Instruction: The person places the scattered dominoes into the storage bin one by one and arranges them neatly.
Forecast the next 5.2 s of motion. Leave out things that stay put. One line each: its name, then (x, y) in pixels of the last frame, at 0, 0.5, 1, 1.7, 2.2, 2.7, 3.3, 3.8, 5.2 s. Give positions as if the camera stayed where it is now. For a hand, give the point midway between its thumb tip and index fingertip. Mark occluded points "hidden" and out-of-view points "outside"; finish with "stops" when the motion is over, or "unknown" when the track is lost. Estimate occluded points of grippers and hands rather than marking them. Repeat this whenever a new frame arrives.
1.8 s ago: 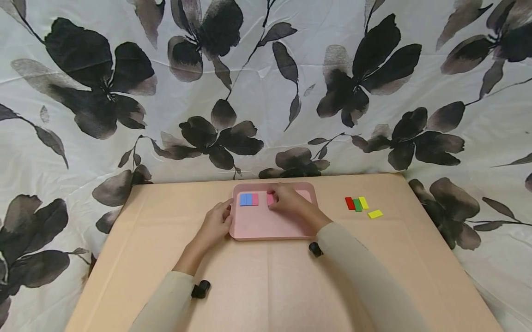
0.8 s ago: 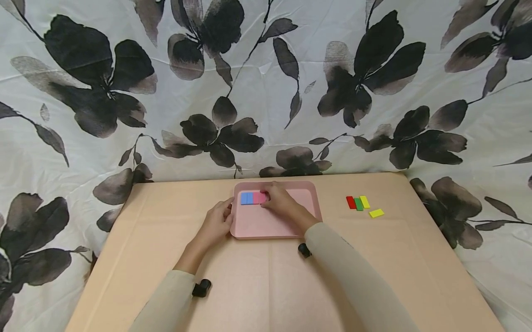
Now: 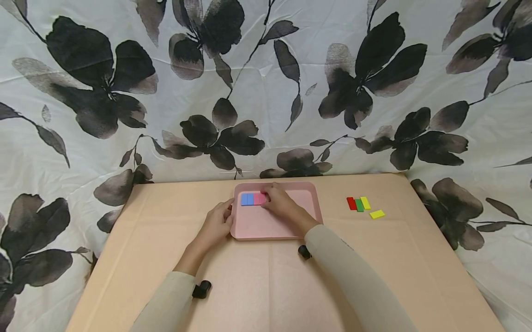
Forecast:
red domino: (352, 204) (352, 204) (352, 204) (352, 204) (352, 204) (352, 204) (355, 213) (355, 214) (341, 210)
right hand: (259, 200) (258, 204) (259, 207) (280, 203) (321, 200) (348, 205) (353, 213) (353, 212) (339, 208)

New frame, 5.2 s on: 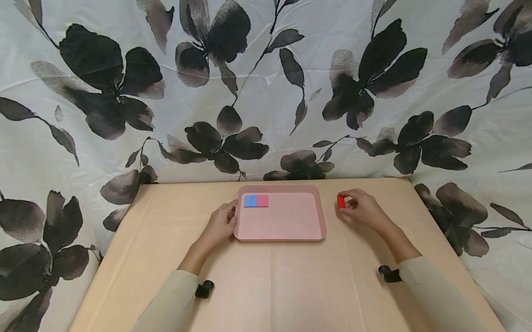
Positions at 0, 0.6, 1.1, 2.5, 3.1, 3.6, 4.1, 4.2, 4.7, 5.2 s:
red domino: (341, 202) (320, 196) (297, 202) (268, 200) (268, 199) (266, 202) (269, 199) (269, 199) (269, 198) (267, 202)
right hand: (340, 204) (317, 198) (295, 202) (266, 202) (265, 202) (263, 205) (265, 201) (265, 201) (266, 199) (275, 196)

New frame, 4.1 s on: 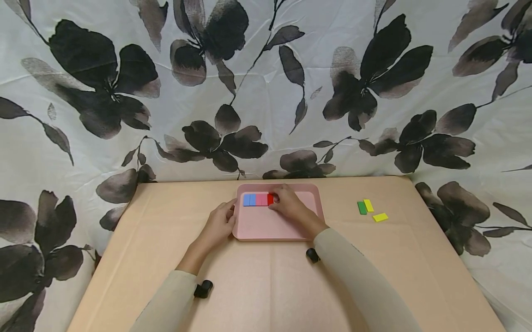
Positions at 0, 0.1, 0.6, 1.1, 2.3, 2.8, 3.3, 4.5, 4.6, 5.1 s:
green domino: (362, 207) (362, 207) (362, 207) (362, 207) (362, 207) (364, 209) (363, 209) (343, 214) (339, 213) (312, 212)
right hand: (267, 201) (267, 201) (267, 199) (277, 196) (349, 206) (361, 209) (361, 210) (343, 214) (337, 214) (310, 212)

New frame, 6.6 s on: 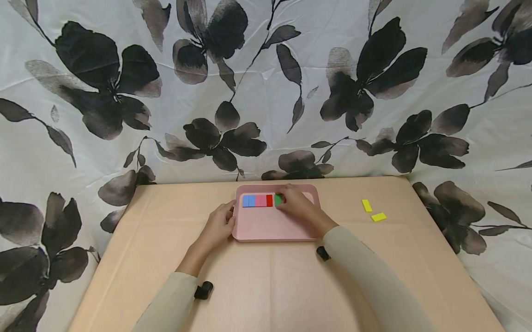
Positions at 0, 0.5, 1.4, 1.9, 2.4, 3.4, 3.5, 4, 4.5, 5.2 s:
right hand: (274, 202) (272, 201) (272, 204) (273, 207) (282, 208) (346, 197) (353, 197) (369, 204) (367, 209) (367, 209)

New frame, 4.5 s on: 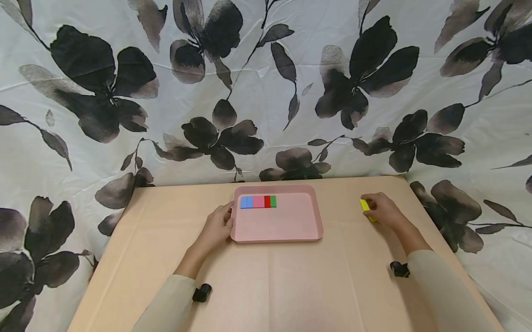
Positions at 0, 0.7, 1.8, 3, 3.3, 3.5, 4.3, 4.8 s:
yellow domino: (364, 205) (364, 206) (336, 197) (288, 196) (284, 197) (281, 198) (278, 199) (277, 202)
right hand: (363, 207) (363, 207) (333, 200) (285, 198) (280, 200) (278, 202) stops

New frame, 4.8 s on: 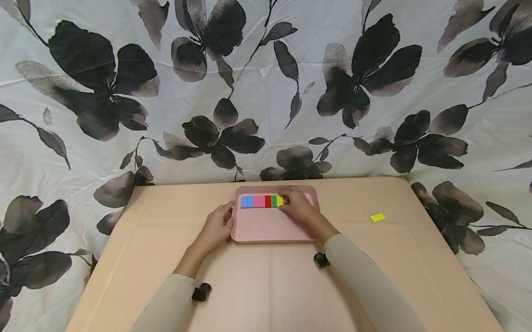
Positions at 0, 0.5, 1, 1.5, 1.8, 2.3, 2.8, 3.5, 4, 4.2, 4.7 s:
yellow domino: (377, 218) (377, 218) (377, 218) (377, 218) (377, 218) (377, 218) (377, 218) (378, 212) (379, 212) (379, 212) (360, 202)
right hand: (277, 203) (277, 204) (277, 204) (281, 203) (292, 198) (328, 194) (364, 199) (378, 215) (378, 216) (377, 215) (357, 205)

